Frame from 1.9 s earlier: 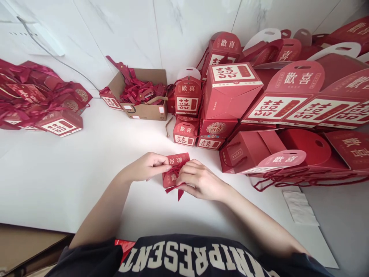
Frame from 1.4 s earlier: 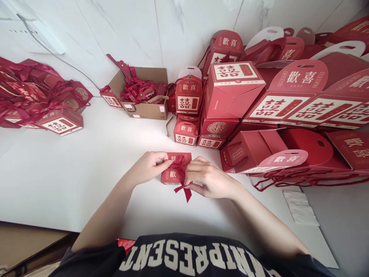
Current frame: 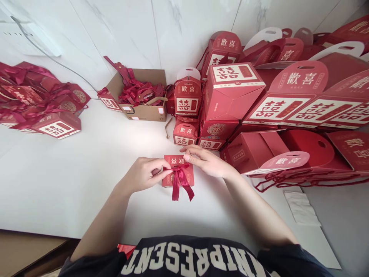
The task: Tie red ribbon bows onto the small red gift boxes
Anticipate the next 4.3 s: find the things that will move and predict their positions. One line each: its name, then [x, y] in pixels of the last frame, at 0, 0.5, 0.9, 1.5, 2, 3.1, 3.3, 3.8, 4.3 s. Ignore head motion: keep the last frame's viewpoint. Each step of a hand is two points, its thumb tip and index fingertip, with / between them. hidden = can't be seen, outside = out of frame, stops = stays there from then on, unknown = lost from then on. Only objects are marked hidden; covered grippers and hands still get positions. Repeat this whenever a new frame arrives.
left hand: [169, 171]/[168, 172] [172, 167]/[160, 175] [171, 165]/[156, 171] [173, 165]/[159, 173] [176, 169]/[160, 173] [173, 166]/[163, 174] [172, 166]/[162, 173] [168, 163]/[158, 170] [170, 162]/[160, 169]
right hand: [185, 159]/[188, 164] [184, 165]/[184, 165] [189, 165]/[190, 172] [188, 169]/[191, 173] [193, 170]/[194, 170] [187, 166]/[191, 174] [189, 165]/[193, 174] [191, 164]/[194, 173] [191, 161]/[195, 171]

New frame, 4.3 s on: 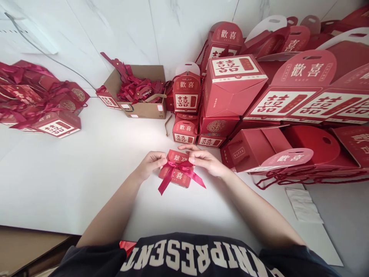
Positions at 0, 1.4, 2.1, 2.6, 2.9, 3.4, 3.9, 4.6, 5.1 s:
red satin ribbon bow: [175, 166] [175, 170] [172, 165] [173, 166] [174, 164] [175, 165] [177, 158] stops
left hand: [169, 161]/[159, 167] [167, 159]/[159, 168] [168, 160]/[156, 166] [165, 155]/[157, 165] [166, 160]/[163, 159] [161, 183]/[156, 187] [163, 164]/[162, 167] [156, 174]/[159, 178] [158, 165]/[164, 180]
right hand: [189, 159]/[194, 169] [191, 152]/[201, 168] [189, 173]/[195, 183] [193, 177]/[200, 185] [202, 161]/[196, 160] [186, 162]/[186, 167] [188, 158]/[190, 167] [189, 154]/[194, 164] [189, 155]/[188, 165]

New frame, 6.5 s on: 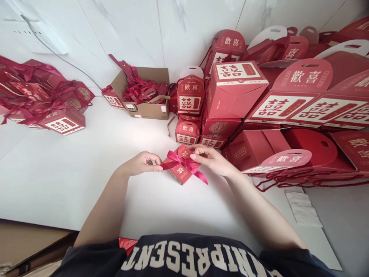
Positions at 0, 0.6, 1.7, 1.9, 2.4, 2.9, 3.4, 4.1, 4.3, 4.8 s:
small red gift box: [182, 165] [186, 171] [186, 170] [186, 168] [185, 169] [181, 168] [176, 166] [171, 164] stops
red satin ribbon bow: [182, 161] [186, 169] [187, 167] [186, 165] [185, 165] [181, 165] [176, 162] [169, 161] [169, 162] [166, 162]
left hand: [162, 169]/[158, 171] [167, 156]/[166, 153] [185, 166]/[184, 166] [183, 167]/[182, 163] [176, 163]/[172, 169] [178, 173]/[179, 161] [169, 158]/[160, 164] [160, 157]/[148, 165] [160, 166]/[152, 175] [157, 160]/[151, 168]
right hand: [191, 155]/[200, 163] [191, 155]/[199, 164] [191, 153]/[196, 164] [194, 148]/[192, 156] [194, 149]/[192, 159] [190, 157]/[189, 165] [195, 149]/[192, 151] [189, 155]/[188, 159] [188, 158]/[187, 162] [197, 160]/[197, 164]

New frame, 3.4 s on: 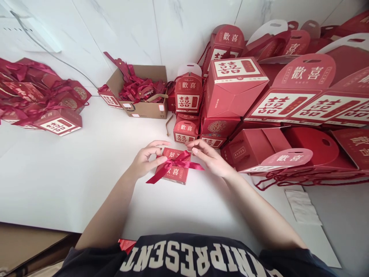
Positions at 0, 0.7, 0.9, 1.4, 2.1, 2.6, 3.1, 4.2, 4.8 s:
small red gift box: [175, 166] [169, 165] [169, 165] [167, 166] [170, 166] [171, 168] [176, 174] stops
red satin ribbon bow: [174, 162] [167, 162] [167, 163] [164, 162] [168, 163] [171, 166] [175, 172] stops
left hand: [167, 159]/[159, 164] [158, 157]/[146, 166] [158, 167]/[150, 176] [155, 160]/[149, 169] [162, 160]/[154, 165] [165, 169]/[156, 168] [170, 179]/[164, 175] [167, 180]/[155, 171] [172, 179]/[176, 168]
right hand: [193, 149]/[190, 151] [188, 155]/[187, 159] [187, 158]/[185, 163] [196, 160]/[196, 164] [191, 154]/[191, 160] [189, 158]/[191, 164] [187, 162]/[191, 170] [188, 164]/[190, 172] [186, 161]/[182, 168]

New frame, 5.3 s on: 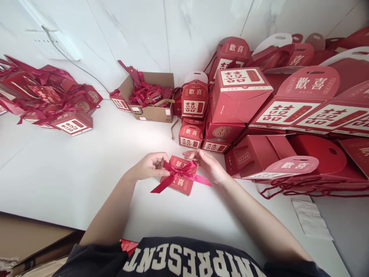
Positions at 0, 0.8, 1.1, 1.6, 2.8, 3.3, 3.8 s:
small red gift box: [179, 175] [185, 172] [184, 167] [168, 154] hidden [63, 140] [63, 135]
red satin ribbon bow: [178, 172] [184, 173] [184, 169] [166, 137] hidden [56, 131] [57, 125]
left hand: [170, 174]/[168, 167] [176, 181]/[178, 152] [175, 175]/[174, 147] [158, 157]/[161, 141] unknown
right hand: [198, 152]/[188, 159] [203, 147]/[193, 153] [203, 147]/[193, 148] [201, 149]/[191, 150] [187, 165]/[186, 165] stops

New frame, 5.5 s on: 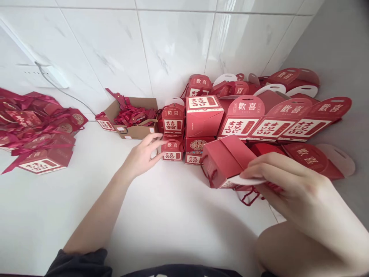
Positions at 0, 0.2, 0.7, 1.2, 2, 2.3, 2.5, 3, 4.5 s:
red gift box with cord handles: [229, 162] [188, 177] [177, 186] [182, 186] [183, 187] [182, 185] [181, 185] [179, 182] [182, 192]
left hand: [163, 152]/[168, 143] [158, 161]/[162, 156] [175, 206]/[173, 201] unknown
right hand: [253, 177]/[245, 180] [209, 192]/[207, 200] [178, 192]/[183, 200] [190, 177]/[183, 184] [187, 190]/[178, 175] [185, 182]/[179, 158] [185, 180]/[177, 168] [180, 181]/[179, 166] [183, 179]/[173, 169]

